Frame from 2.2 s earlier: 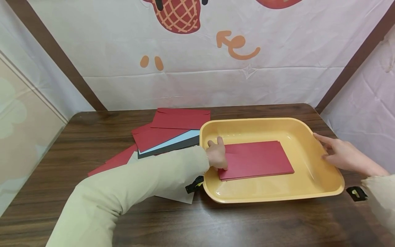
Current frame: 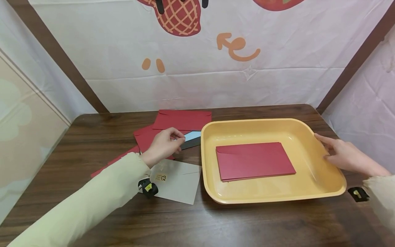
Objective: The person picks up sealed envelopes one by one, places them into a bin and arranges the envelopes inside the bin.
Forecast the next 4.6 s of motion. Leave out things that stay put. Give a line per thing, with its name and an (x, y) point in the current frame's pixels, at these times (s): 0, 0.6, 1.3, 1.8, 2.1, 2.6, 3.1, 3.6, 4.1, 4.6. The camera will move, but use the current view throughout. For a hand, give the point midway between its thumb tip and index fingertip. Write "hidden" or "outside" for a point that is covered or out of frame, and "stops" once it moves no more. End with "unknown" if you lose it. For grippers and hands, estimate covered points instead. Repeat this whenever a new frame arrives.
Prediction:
red envelope: (183, 120) (183, 120) (182, 120) (182, 121) (179, 124) (172, 136) (165, 143) stops
left hand: (176, 139) (152, 143) (169, 133) (169, 134) (165, 140) (157, 156) (151, 163) (138, 139) stops

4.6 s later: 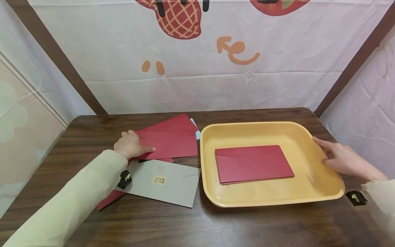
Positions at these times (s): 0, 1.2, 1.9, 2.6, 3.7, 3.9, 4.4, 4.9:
red envelope: (165, 145) (155, 134) (175, 127) (208, 136) (245, 152) (249, 154) (252, 158) (252, 160)
left hand: (136, 144) (114, 125) (127, 123) (161, 129) (204, 139) (208, 140) (212, 144) (219, 153)

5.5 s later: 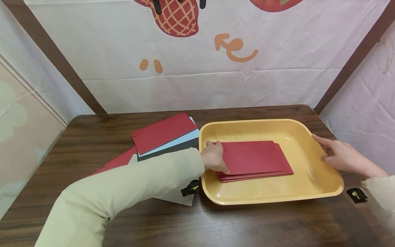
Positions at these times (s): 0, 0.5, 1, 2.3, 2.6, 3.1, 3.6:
left hand: (217, 160) (217, 161) (217, 159) (136, 142) (135, 143) (131, 145) (129, 144)

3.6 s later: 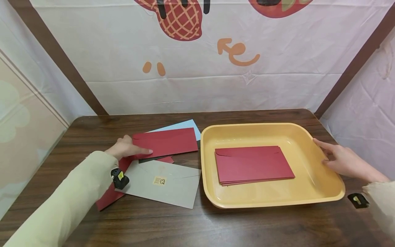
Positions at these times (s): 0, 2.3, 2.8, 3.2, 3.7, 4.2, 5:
red envelope: (164, 143) (176, 144) (208, 143) (230, 147) (249, 153) (254, 155) (255, 159)
left hand: (131, 145) (132, 139) (162, 138) (185, 138) (209, 141) (216, 144) (218, 155)

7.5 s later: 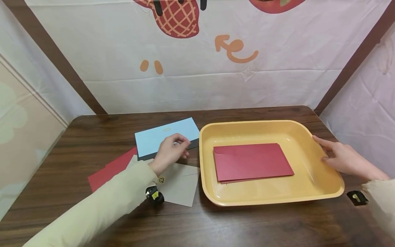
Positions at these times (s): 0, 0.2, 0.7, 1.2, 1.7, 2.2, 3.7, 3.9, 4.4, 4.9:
light blue envelope: (167, 135) (167, 135) (167, 136) (165, 139) (164, 142) (164, 142) (158, 128) (166, 127) (197, 139) (226, 147)
left hand: (182, 143) (166, 142) (143, 140) (137, 142) (135, 144) (132, 142) (112, 126) (120, 126) (152, 131) (183, 138)

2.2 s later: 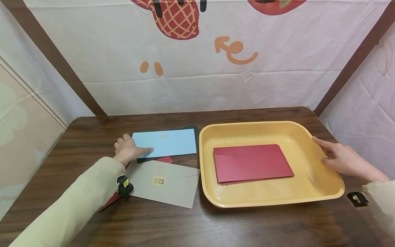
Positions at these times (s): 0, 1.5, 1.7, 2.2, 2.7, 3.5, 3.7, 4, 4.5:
light blue envelope: (164, 143) (158, 129) (166, 129) (197, 140) (226, 149) (253, 157) stops
left hand: (132, 144) (111, 127) (120, 127) (152, 132) (183, 139) (214, 144) (216, 148) (219, 157) (218, 161)

